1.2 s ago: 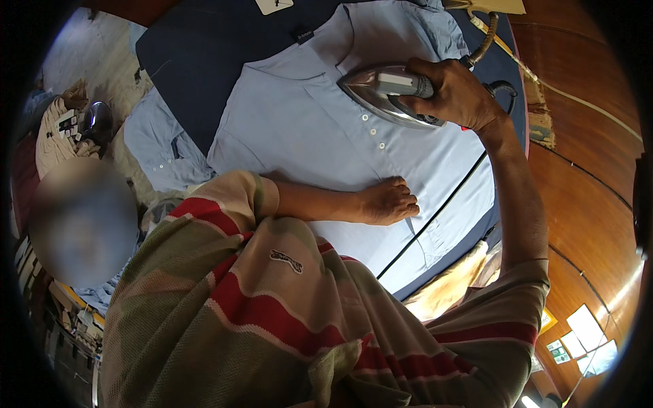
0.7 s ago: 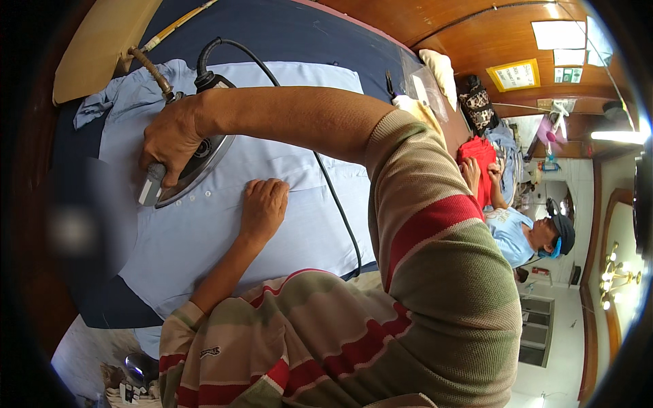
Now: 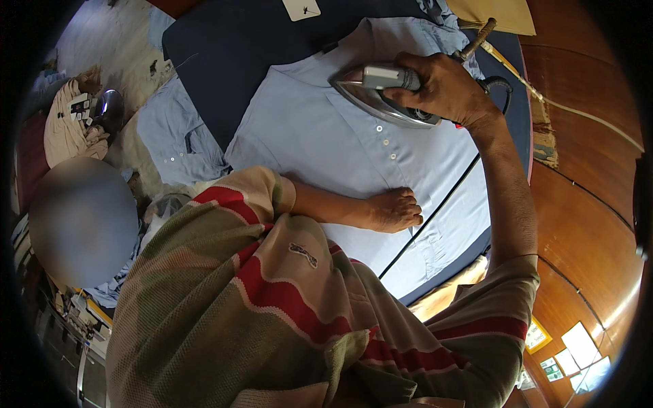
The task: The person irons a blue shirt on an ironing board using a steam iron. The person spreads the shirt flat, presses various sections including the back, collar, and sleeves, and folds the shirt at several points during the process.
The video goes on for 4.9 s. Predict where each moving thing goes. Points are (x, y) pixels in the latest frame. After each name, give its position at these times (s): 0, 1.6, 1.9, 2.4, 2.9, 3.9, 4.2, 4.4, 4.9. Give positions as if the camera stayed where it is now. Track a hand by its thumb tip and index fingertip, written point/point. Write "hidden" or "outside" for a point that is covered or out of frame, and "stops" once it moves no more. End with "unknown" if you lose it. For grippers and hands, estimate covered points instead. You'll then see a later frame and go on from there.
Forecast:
steam iron: (396, 98) (342, 196) (309, 189) (264, 156) (324, 228) (471, 302) stops
light blue short-sleeved shirt: (372, 168) (398, 136) (398, 145) (378, 197) (378, 197) (390, 177) stops
left hand: (408, 222)/(407, 219) (290, 69)/(281, 65) (294, 64)/(278, 61) (243, 141)/(236, 143) (229, 87)/(224, 72) (352, 26)/(363, 7) (360, 13)/outside (377, 30)/(389, 7) (450, 65)/(465, 65)
right hand: (390, 98)/(395, 71) (358, 159)/(381, 157) (316, 159)/(340, 142) (266, 125)/(289, 98) (302, 217)/(325, 190) (479, 264)/(489, 262) (418, 241)/(437, 231) (438, 248)/(450, 241) (487, 201)/(496, 200)

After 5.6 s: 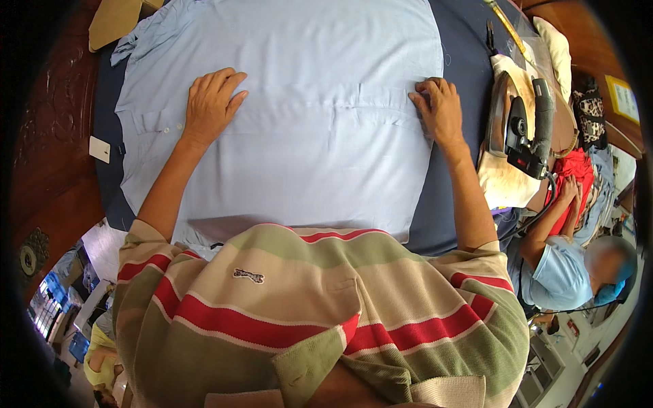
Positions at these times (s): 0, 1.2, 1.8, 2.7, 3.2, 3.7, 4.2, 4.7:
steam iron: (520, 122) (520, 122) (515, 119) (402, 138) (375, 133) (345, 123) (323, 151) (319, 140)
light blue short-sleeved shirt: (291, 112) (280, 119) (280, 119) (280, 119) (280, 119) (280, 119) (263, 122) (266, 123)
left hand: (242, 87)/(241, 71) (347, 122)/(360, 92) (345, 123)/(357, 86) (257, 105)/(251, 73) (215, 98)/(214, 72) (146, 126)/(134, 127) (147, 141)/(138, 139) (144, 139)/(139, 137)
right hand: (415, 94)/(420, 86) (401, 121)/(407, 92) (528, 99)/(547, 94) (409, 125)/(412, 99) (379, 120)/(380, 96) (357, 105)/(359, 77) (341, 128)/(337, 99) (335, 117)/(333, 88)

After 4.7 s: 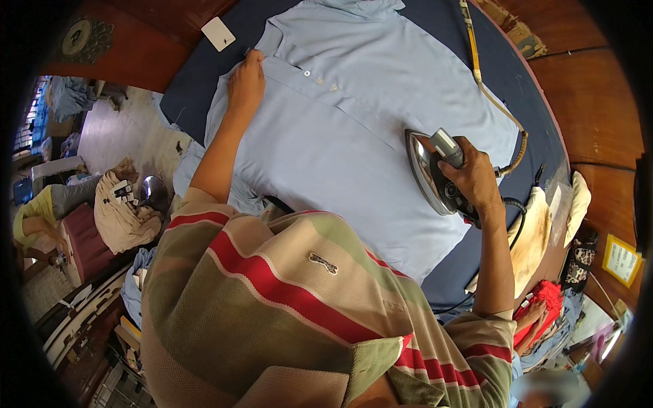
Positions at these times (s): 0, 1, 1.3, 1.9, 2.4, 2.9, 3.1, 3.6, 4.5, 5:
steam iron: (439, 173) (385, 137) (461, 193) (476, 192) (534, 230) (547, 224) (547, 224) (547, 224) (547, 224) hidden
light blue short-sleeved shirt: (357, 133) (361, 163) (367, 139) (361, 135) (366, 135) (364, 135) (358, 128) (374, 143) (360, 166) (237, 201)
left hand: (263, 63)/(260, 58) (271, 46)/(261, 44) (273, 42)/(264, 39) (267, 44)/(261, 40) (226, 149)/(206, 143) (295, 201)/(286, 215) (286, 185)/(276, 199) (280, 187)/(270, 198) (245, 227)/(255, 215) (161, 269)/(164, 261)
right hand: (442, 166)/(449, 147) (359, 117)/(372, 106) (460, 179)/(474, 169) (484, 165)/(494, 169) (554, 202)/(561, 204) (465, 94)/(471, 82) (431, 49)/(442, 37) (539, 186)/(556, 182) (518, 163)/(532, 152) (244, 135)/(245, 132)

